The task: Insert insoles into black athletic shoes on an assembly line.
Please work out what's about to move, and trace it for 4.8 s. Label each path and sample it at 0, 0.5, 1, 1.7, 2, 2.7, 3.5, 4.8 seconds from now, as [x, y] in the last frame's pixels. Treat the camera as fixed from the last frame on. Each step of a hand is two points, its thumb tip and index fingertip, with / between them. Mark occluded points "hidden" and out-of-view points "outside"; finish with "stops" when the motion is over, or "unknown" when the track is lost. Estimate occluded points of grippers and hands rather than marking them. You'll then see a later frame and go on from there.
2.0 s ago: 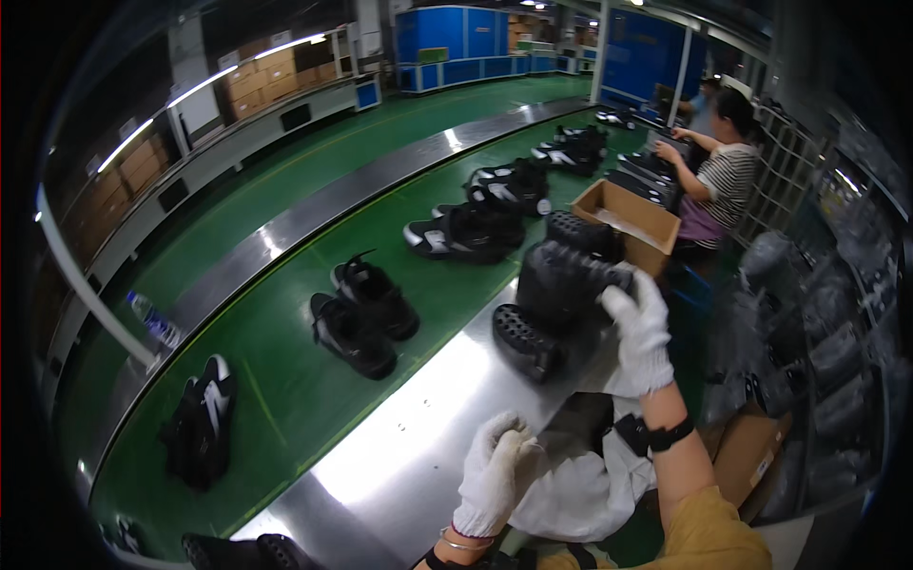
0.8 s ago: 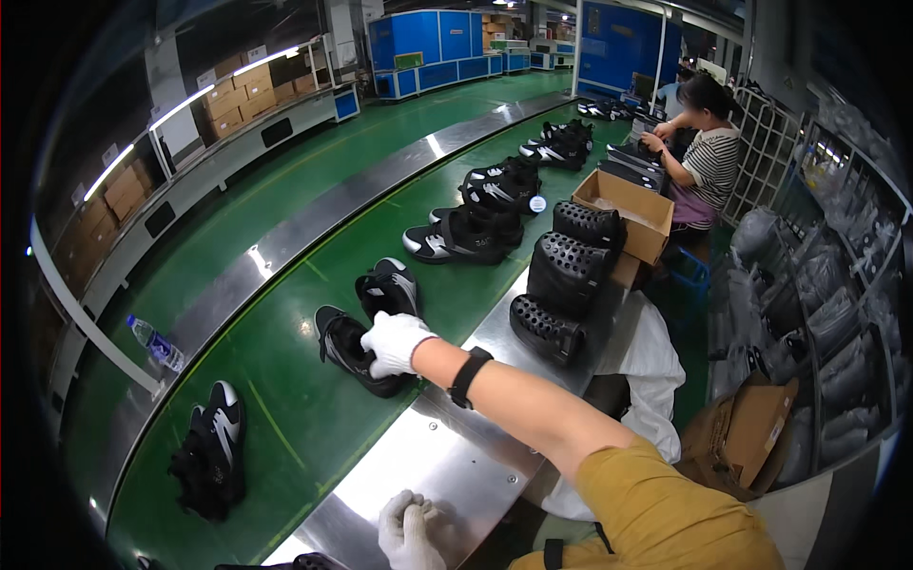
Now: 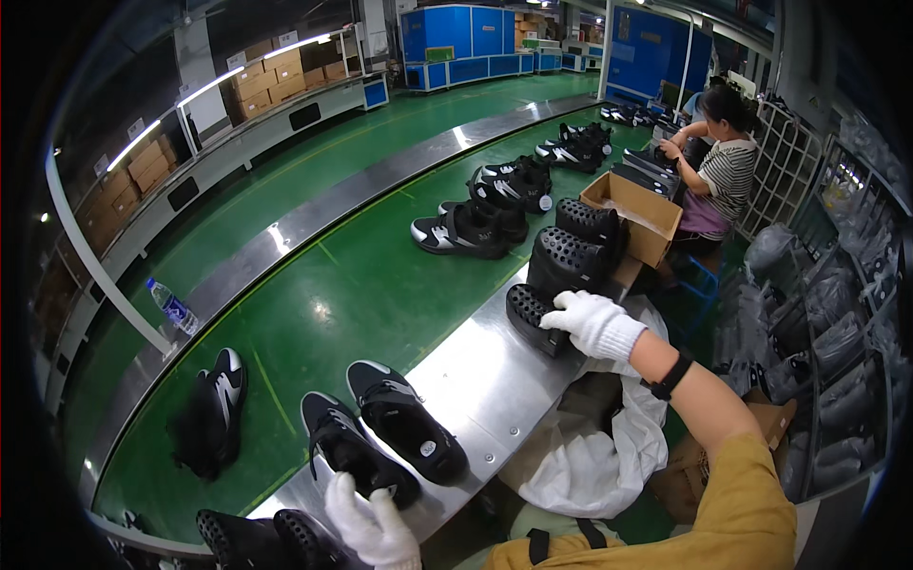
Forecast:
black and white athletic shoe: [407, 420] [407, 420] [407, 420] [414, 433] [399, 419] [394, 422] hidden [381, 439]
black perforated shoe insert: [536, 316] [543, 303] [432, 496] hidden hidden hidden hidden hidden
flat cardboard piece: [772, 422] [772, 422] [772, 422] [772, 422] [772, 422] [772, 422] [772, 422] [759, 436]
left hand: [370, 492]/[344, 474] [537, 507]/[533, 490] [438, 489]/[397, 447] [390, 399]/[388, 380] [377, 411]/[380, 393] [384, 421]/[395, 408] [357, 403]/[360, 389] [334, 405]/[342, 381]
right hand: [575, 326]/[554, 322] [564, 315]/[556, 308] [505, 522]/[484, 468] [415, 422]/[417, 405] [400, 425]/[409, 393] [378, 418]/[381, 394] [705, 471]/[714, 467] [690, 476]/[691, 475]

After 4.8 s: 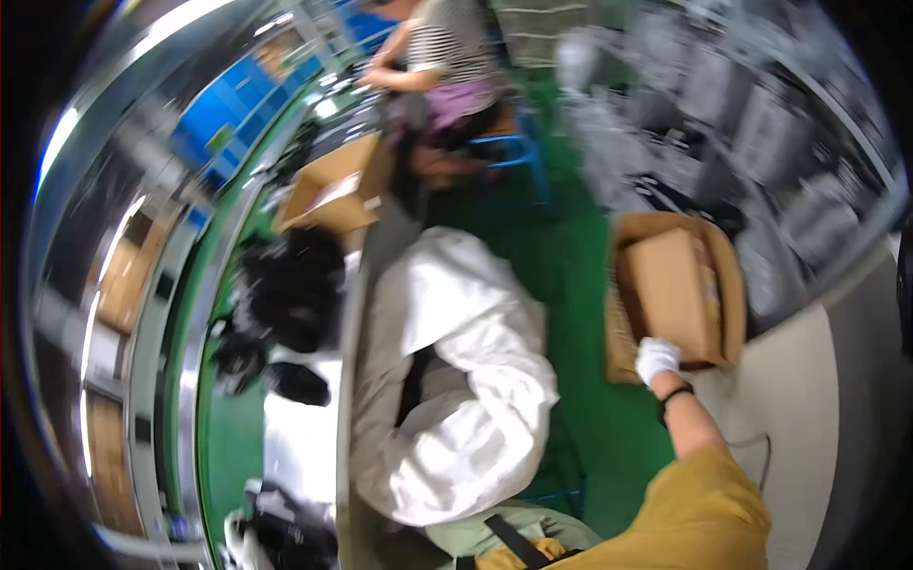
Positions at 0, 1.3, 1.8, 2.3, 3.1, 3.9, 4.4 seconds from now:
flat cardboard piece: [671, 292] [649, 348] stops
white woven sack: [456, 385] [456, 385] [456, 385] [456, 385] [461, 377] [460, 359] [424, 426]
left hand: [248, 519]/[237, 503] [277, 543]/[265, 535] [295, 539]/[282, 534] [287, 550]/[272, 545] [466, 456]/[450, 437] [422, 486]/[428, 463] [450, 451]/[442, 421]
right hand: [643, 356]/[646, 352] [313, 490]/[305, 490] [278, 504]/[279, 501] [330, 516]/[336, 512] [456, 511]/[454, 509] [569, 161]/[545, 149] [463, 422]/[447, 395]

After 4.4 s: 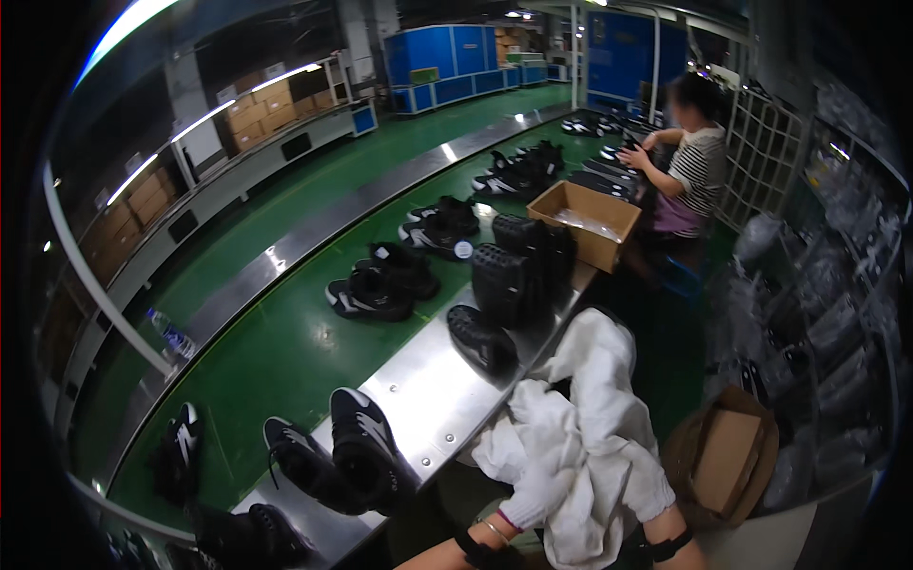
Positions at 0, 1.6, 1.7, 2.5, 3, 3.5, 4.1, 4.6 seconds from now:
white woven sack: [578, 442] [805, 355] [800, 373] [752, 446] [735, 444] stops
white woven sack: hidden [558, 410] [558, 410] [558, 410] [602, 412] [590, 418] [564, 426] [560, 420]
left hand: [570, 470]/[575, 445] [449, 496]/[443, 480] [452, 496]/[446, 480] [454, 526]/[438, 511] [455, 515]/[454, 502] [453, 489]/[457, 486] [483, 485]/[477, 480] [458, 505]/[446, 497]
right hand: [607, 453]/[605, 428] [871, 278]/[879, 272] [867, 317]/[878, 306] [703, 411]/[715, 391] [521, 482]/[523, 473] [476, 496]/[473, 478] [527, 468]/[528, 468] [524, 461]/[529, 455]

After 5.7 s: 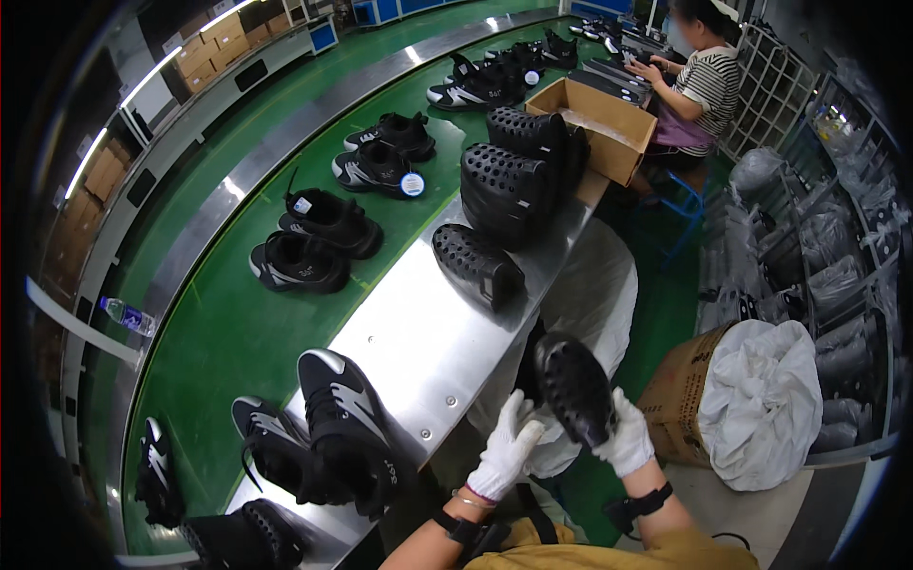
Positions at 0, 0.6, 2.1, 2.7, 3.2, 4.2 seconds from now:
stack of black perforated shoe inserts: [573, 389] [539, 297] [482, 261] stops
left hand: [537, 422]/[522, 394] [531, 321]/[496, 294] outside outside outside outside
right hand: [618, 388]/[584, 385] [557, 363]/[584, 297] [534, 379]/[528, 370] outside outside/[179, 558] outside

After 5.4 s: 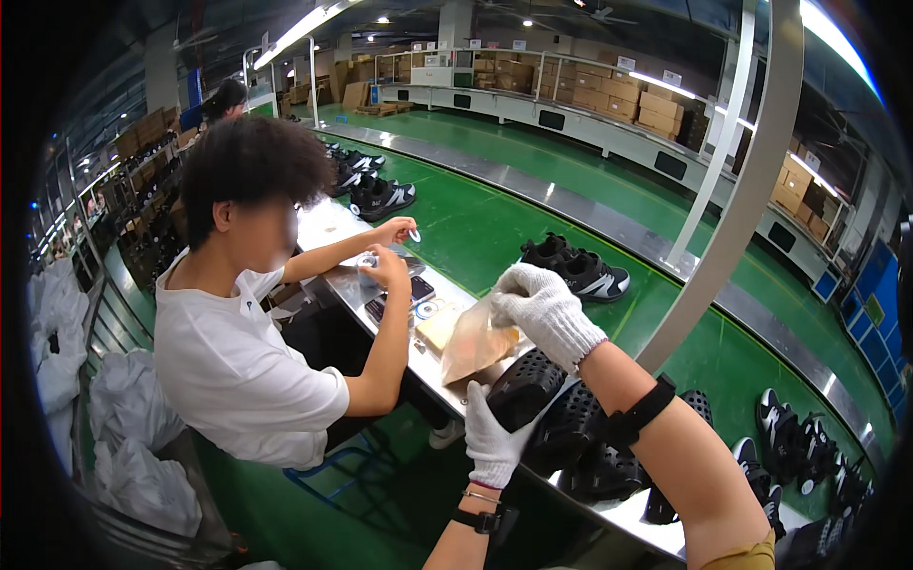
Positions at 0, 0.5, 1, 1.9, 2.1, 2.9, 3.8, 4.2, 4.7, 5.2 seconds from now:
clear plastic bag of food: [481, 339] [460, 339] [470, 326] [265, 372] [265, 372] hidden hidden hidden hidden hidden
stack of black perforated shoe inserts: [524, 389] [542, 378] [534, 394] [481, 402] [484, 404] [439, 441] [418, 471] [422, 474] [459, 506] [451, 531]
stack of black perforated shoe inserts: [565, 429] [565, 429] [565, 429] [564, 417] [562, 416] [513, 359] stops
tall stack of black perforated shoe inserts: [693, 413] [693, 413] [693, 413] [693, 413] [693, 413] [693, 413] [693, 413] [656, 435] [590, 439] [593, 419]
left hand: [533, 418]/[468, 382] [546, 407]/[493, 367] [526, 427]/[481, 391] [498, 439]/[439, 407] [495, 441]/[437, 408] [459, 478]/[391, 453] [440, 508]/[372, 478] [443, 514]/[371, 487] [444, 537]/[396, 509] [382, 544]/[399, 520]
right hand: [492, 302]/[492, 300] [486, 280]/[481, 274] [470, 286]/[464, 278] [597, 468]/[590, 410] [564, 459]/[560, 406] [584, 453]/[581, 397] [612, 429]/[624, 390] [659, 479]/[679, 426] [611, 452]/[635, 408] [730, 444]/[735, 412]

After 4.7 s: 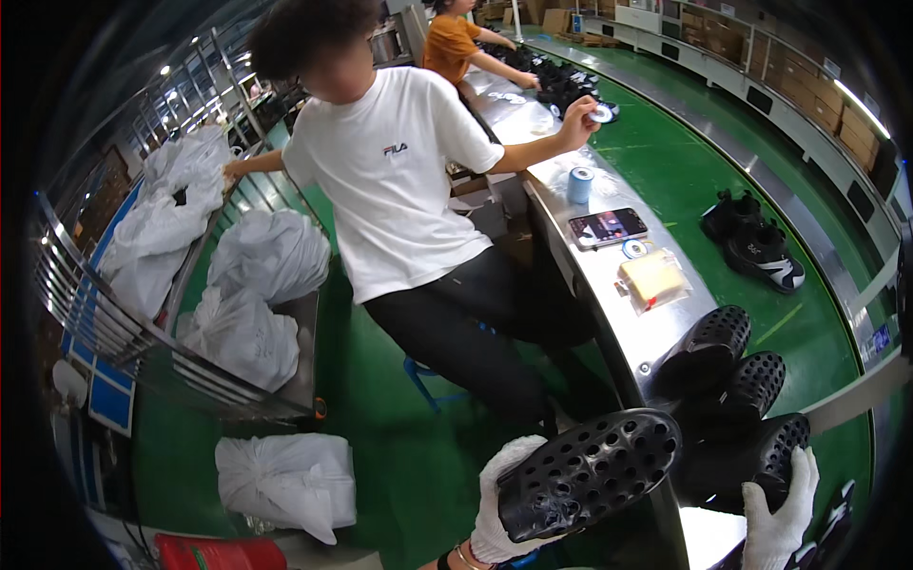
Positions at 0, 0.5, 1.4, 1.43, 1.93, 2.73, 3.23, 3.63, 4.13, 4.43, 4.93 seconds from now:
black and white athletic shoe: outside outside outside outside outside outside outside [788, 566] outside stops
stack of black perforated shoe inserts: [589, 473] [565, 499] [544, 476] [548, 480] [550, 475] [746, 499] [751, 484] [751, 484] [760, 497] [780, 511] [816, 536]
tall stack of black perforated shoe inserts: [745, 462] [759, 441] stops
short stack of black perforated shoe inserts: [751, 555] [751, 555] [757, 484] [765, 487] [798, 427] [787, 427] stops
black perforated shoe insert: hidden hidden hidden hidden hidden [753, 493] [757, 477] [757, 477] [756, 485] [774, 503] outside
left hand: [557, 501]/[522, 448] [490, 484]/[525, 467] [596, 491]/[627, 483] [597, 493]/[627, 483] [606, 504]/[614, 471] [717, 540]/[728, 494] outside outside [727, 545]/[768, 488] [737, 540]/[768, 490] outside/[791, 568]
right hand: [753, 486]/[796, 450] [823, 538]/[846, 506] [752, 514]/[766, 487] [760, 516]/[774, 489] [778, 460]/[789, 434] [735, 554]/[776, 526] unknown

